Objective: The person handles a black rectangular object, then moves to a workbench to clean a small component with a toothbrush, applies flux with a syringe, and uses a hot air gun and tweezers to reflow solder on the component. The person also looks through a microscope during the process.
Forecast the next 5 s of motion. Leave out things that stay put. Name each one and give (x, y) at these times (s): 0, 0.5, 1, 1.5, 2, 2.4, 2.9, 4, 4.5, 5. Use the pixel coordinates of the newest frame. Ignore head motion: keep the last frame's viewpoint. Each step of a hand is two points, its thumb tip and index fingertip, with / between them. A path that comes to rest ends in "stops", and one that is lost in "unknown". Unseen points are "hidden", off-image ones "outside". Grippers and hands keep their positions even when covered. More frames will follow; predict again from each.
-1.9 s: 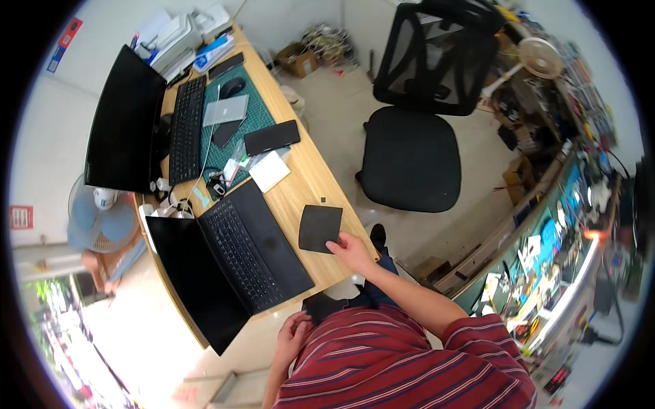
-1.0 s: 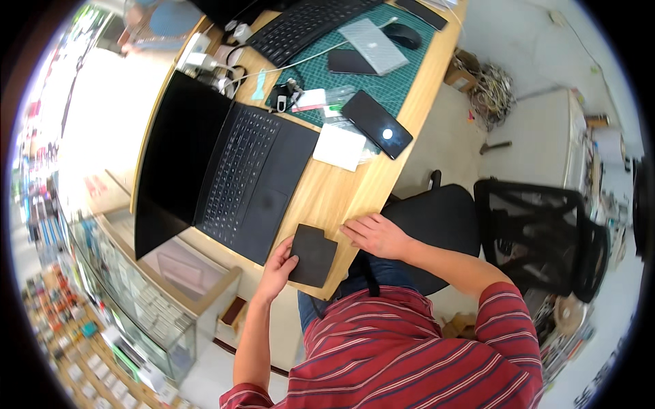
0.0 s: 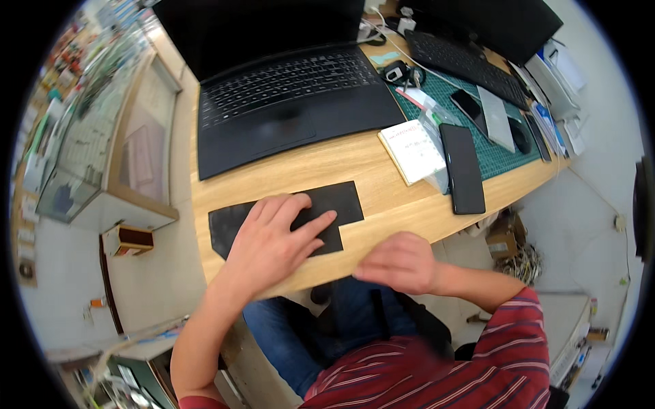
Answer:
black sandpaper sheet: (287, 222) (288, 239) (283, 243) (283, 243) (283, 241) (284, 242) (281, 210) (283, 216) stops
left hand: (312, 246)/(329, 215) (323, 255)/(339, 227) (326, 257)/(335, 228) (326, 256)/(333, 227) (328, 256)/(333, 227) (325, 255)/(335, 226) (316, 265)/(328, 231) (361, 292)/(346, 235) stops
right hand: (373, 275)/(361, 269) (346, 204)/(352, 197) (343, 217)/(331, 206) (354, 249)/(331, 213) (350, 248)/(328, 210) (353, 247)/(328, 209) (369, 256)/(351, 220) (363, 262)/(329, 223) (363, 261)/(328, 223) (361, 267)/(334, 221)

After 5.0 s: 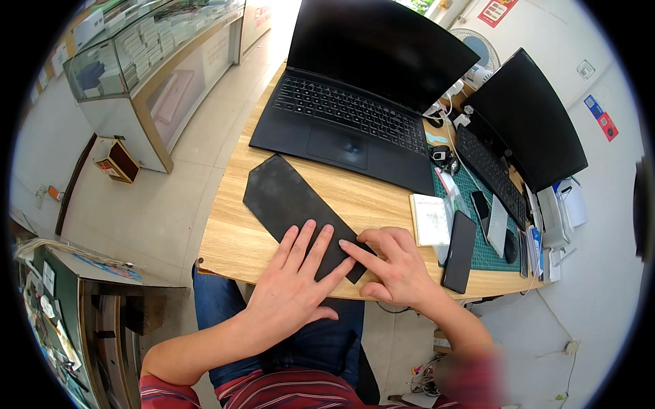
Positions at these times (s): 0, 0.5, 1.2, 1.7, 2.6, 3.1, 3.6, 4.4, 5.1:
left hand: (332, 316)/(354, 259) (331, 316)/(353, 259) (329, 313)/(353, 260) (326, 309)/(352, 259) (323, 302)/(351, 259) stops

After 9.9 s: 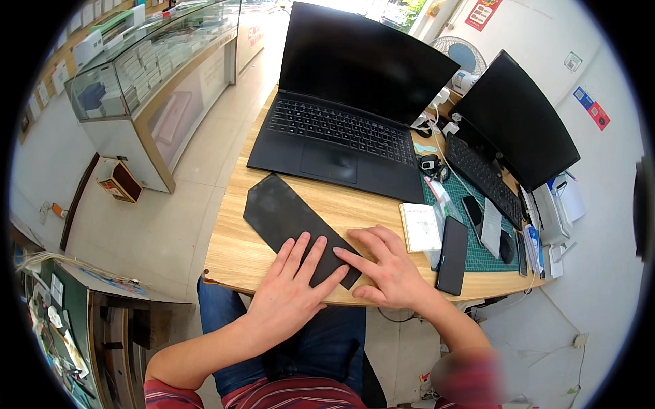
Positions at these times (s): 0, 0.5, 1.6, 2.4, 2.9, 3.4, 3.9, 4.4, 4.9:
black sandpaper sheet: hidden hidden hidden (302, 231) (300, 231) (301, 231) (336, 226) stops
small square chip: (336, 251) (333, 255) (331, 251) (337, 252) (341, 252) (345, 251) (352, 313) (341, 287) (332, 285)
right hand: (351, 294)/(339, 251) (350, 296)/(337, 253) (347, 294)/(336, 251) (367, 253)/(364, 237) (345, 255)/(347, 247) (348, 255)/(352, 248) (361, 313)/(358, 313) (358, 269)/(369, 240) (361, 272)/(360, 253)

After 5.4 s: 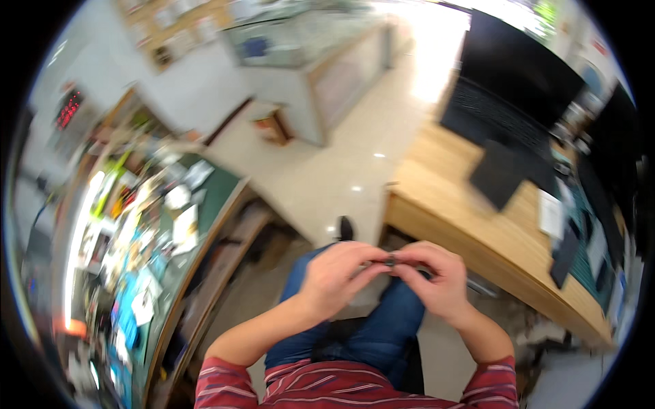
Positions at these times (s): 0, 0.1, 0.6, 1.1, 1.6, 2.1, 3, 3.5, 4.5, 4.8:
small square chip: (390, 262) (356, 285) (189, 349) (129, 366) (114, 368) hidden hidden hidden hidden hidden
left hand: (383, 269)/(383, 254) (350, 296)/(347, 280) (190, 372)/(170, 355) (129, 399)/(119, 397) (132, 389)/(113, 379) (138, 394)/(127, 382) stops
right hand: (398, 269)/(395, 255) (364, 290)/(360, 279) (198, 353)/(187, 348) (133, 367)/(126, 364) (115, 370)/(114, 366) (123, 376)/(119, 369) (135, 383)/(128, 366) (133, 382)/(127, 373) (126, 379)/(125, 368) (125, 378)/(123, 367)

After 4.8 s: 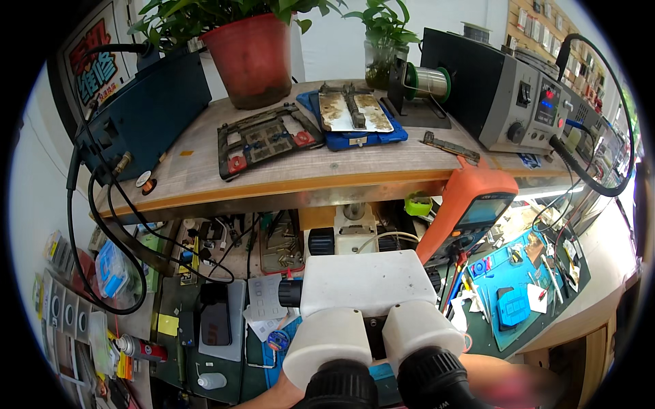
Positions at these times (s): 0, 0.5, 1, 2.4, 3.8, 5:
metal circuit board holder: hidden hidden hidden hidden (331, 327) (357, 342)
white toothbrush: (555, 281) (555, 281) (555, 281) (555, 281) (555, 281) (547, 265)
left hand: (329, 365)/(318, 332) (329, 364)/(319, 332) (330, 363)/(321, 331) (330, 361)/(322, 333) (319, 350)/(295, 307) (366, 408)/(359, 392)
right hand: (384, 348)/(381, 326) (386, 349)/(381, 326) (385, 349)/(382, 326) (390, 352)/(384, 331) (469, 324)/(468, 318) (551, 276)/(551, 268)

